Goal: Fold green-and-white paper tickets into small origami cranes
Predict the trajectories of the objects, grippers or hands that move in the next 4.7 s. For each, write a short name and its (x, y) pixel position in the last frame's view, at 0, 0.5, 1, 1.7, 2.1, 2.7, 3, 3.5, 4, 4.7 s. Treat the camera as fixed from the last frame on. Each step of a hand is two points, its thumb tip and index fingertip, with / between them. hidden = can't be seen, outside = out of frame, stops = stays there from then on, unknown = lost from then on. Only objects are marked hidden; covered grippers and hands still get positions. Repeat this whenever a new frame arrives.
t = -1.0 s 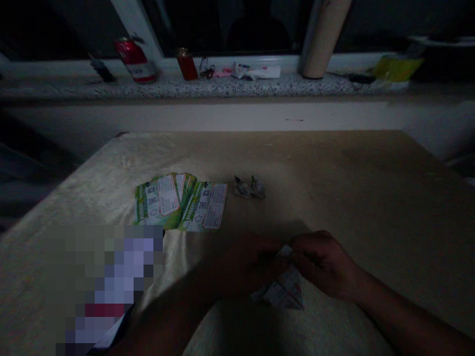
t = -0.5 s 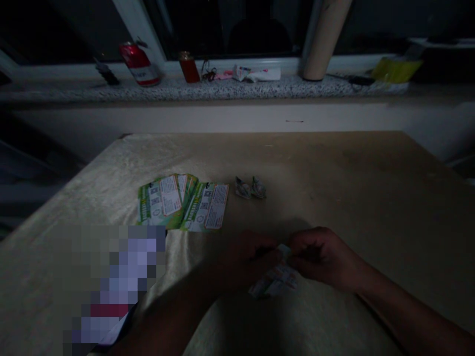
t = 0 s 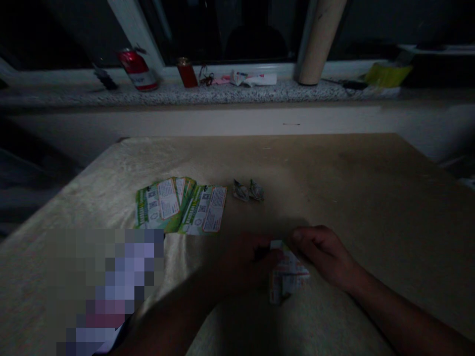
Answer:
partly folded green-and-white paper ticket: (285, 271) (276, 225) (278, 235) (279, 233) (279, 232) (278, 232) (278, 232) (279, 229) (276, 228) (275, 225)
left hand: (283, 255)/(276, 268) (265, 223)/(263, 222) (266, 246)/(272, 238) (277, 244)/(275, 243) (275, 243)/(274, 242) (272, 245)/(275, 243) (273, 245)/(274, 246) (269, 242)/(276, 241) (263, 237)/(268, 232) (269, 231)/(267, 233)
right hand: (291, 234)/(303, 261) (294, 226)/(295, 216) (291, 234)/(287, 237) (283, 248)/(279, 239) (292, 248)/(288, 238) (286, 247)/(279, 241) (281, 250)/(273, 241) (294, 244)/(287, 236) (291, 232)/(282, 230) (287, 229)/(283, 227)

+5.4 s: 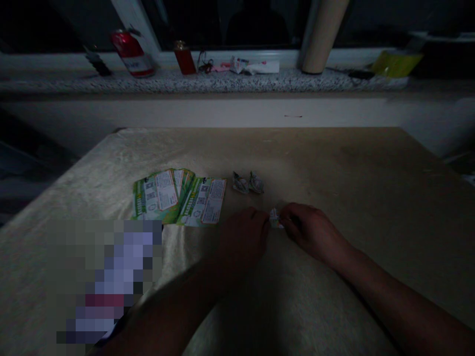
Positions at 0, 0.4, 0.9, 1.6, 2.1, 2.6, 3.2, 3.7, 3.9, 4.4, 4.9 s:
partly folded green-and-white paper ticket: (275, 220) (276, 221) (275, 221) (274, 221) (274, 221) (274, 222) (276, 221) (280, 213) stops
left hand: (268, 222)/(268, 223) (268, 224)/(268, 226) (269, 233)/(269, 235) (268, 229)/(267, 232) (267, 226)/(266, 230) (267, 226)/(266, 229) (265, 224)/(265, 228) (265, 221)/(269, 224) (264, 220)/(267, 218) (263, 225)/(262, 220) (265, 222)/(260, 230)
right hand: (287, 221)/(285, 226) (285, 229)/(284, 225) (283, 232)/(278, 235) (285, 232)/(287, 238) (286, 228)/(285, 232) (286, 224)/(283, 229) (282, 231)/(284, 226) (289, 221)/(292, 203) (292, 218)/(295, 220) (297, 225)/(300, 224) (299, 220)/(304, 230)

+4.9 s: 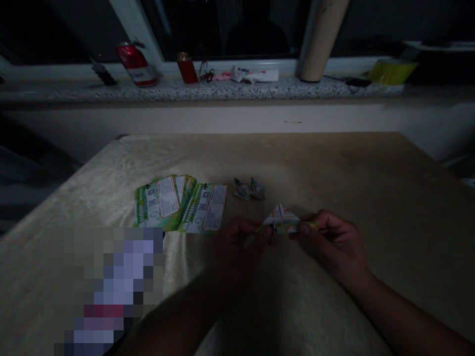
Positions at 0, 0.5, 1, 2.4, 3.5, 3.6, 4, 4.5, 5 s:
partly folded green-and-white paper ticket: (281, 221) (281, 221) (282, 223) (277, 228) (275, 223) (273, 225) (274, 224) (282, 231) (283, 230)
left hand: (267, 229)/(262, 237) (266, 229)/(261, 238) (269, 230)/(261, 239) (288, 239)/(264, 219) (282, 230)/(267, 224) (281, 230)/(266, 224) (280, 233)/(261, 223) (286, 240)/(276, 232) (285, 239)/(277, 224)
right hand: (301, 226)/(306, 237) (298, 225)/(311, 240) (298, 227)/(313, 239) (282, 242)/(287, 248) (279, 242)/(282, 263) (278, 242)/(280, 262) (282, 239)/(286, 261) (287, 234)/(297, 250) (285, 235)/(291, 256)

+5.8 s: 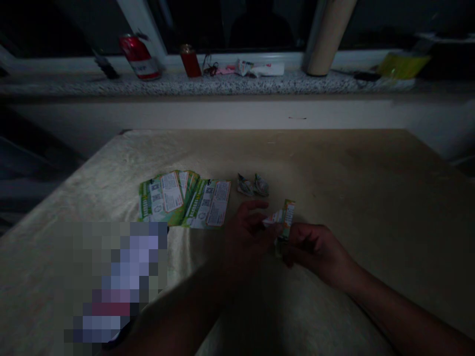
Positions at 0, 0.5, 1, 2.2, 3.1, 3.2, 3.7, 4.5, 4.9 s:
partly folded green-and-white paper ticket: (281, 223) (279, 221) (291, 233) (289, 243) (293, 266) (293, 267) (293, 264) (295, 254) (294, 248)
left hand: (284, 226)/(267, 206) (281, 225)/(265, 205) (288, 242)/(283, 226) (283, 237)/(282, 238) (290, 251)/(288, 247) (290, 251)/(288, 248) (288, 249)/(285, 256) (286, 245)/(282, 254) (280, 244)/(278, 247)
right hand: (280, 247)/(291, 258) (276, 260)/(294, 265) (292, 238)/(299, 252) (288, 248)/(309, 262) (290, 259)/(311, 274) (290, 260)/(309, 274) (289, 256)/(309, 271) (294, 244)/(303, 262) (295, 240)/(305, 259)

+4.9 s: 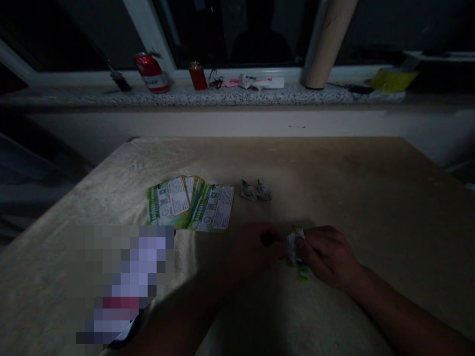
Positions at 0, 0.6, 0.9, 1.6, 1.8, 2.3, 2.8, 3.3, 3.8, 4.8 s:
partly folded green-and-white paper ticket: (296, 250) (296, 243) (297, 243) (293, 236) (295, 234) (304, 220) (310, 225) (317, 258) (305, 237) (296, 243)
left hand: (283, 247)/(281, 250) (293, 236)/(283, 258) (297, 244)/(284, 265) (296, 244)/(283, 269) (301, 251)/(290, 265) (291, 233)/(288, 241) (290, 238)/(282, 236) (286, 259)/(285, 253) (287, 248)/(265, 242) (290, 240)/(289, 241)
right hand: (297, 242)/(308, 261) (297, 235)/(303, 254) (298, 235)/(302, 253) (295, 233)/(303, 251) (297, 231)/(302, 248) (303, 225)/(311, 251) (301, 235)/(302, 242) (318, 267)/(304, 253) (323, 233)/(308, 236) (291, 243)/(292, 257)

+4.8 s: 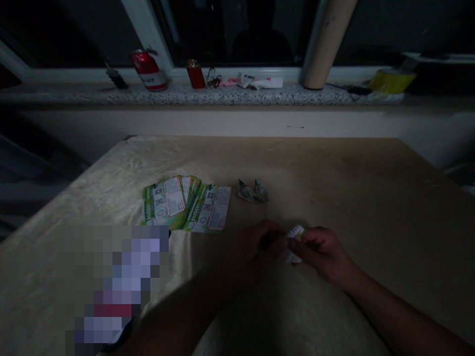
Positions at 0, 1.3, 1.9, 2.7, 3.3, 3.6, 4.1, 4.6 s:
partly folded green-and-white paper ticket: (292, 245) (280, 277) (288, 278) (285, 282) (285, 282) (286, 289) (282, 271) (273, 240)
left hand: (286, 242)/(285, 243) (292, 251)/(282, 246) (296, 259)/(283, 274) (295, 261)/(282, 273) (294, 260)/(281, 272) (297, 271)/(284, 280) (289, 249)/(278, 263) (275, 225)/(271, 233)
right hand: (286, 245)/(288, 260) (291, 256)/(295, 274) (295, 253)/(310, 277) (291, 254)/(303, 276) (292, 253)/(302, 272) (291, 261)/(312, 282) (300, 232)/(302, 268) (284, 242)/(296, 262)

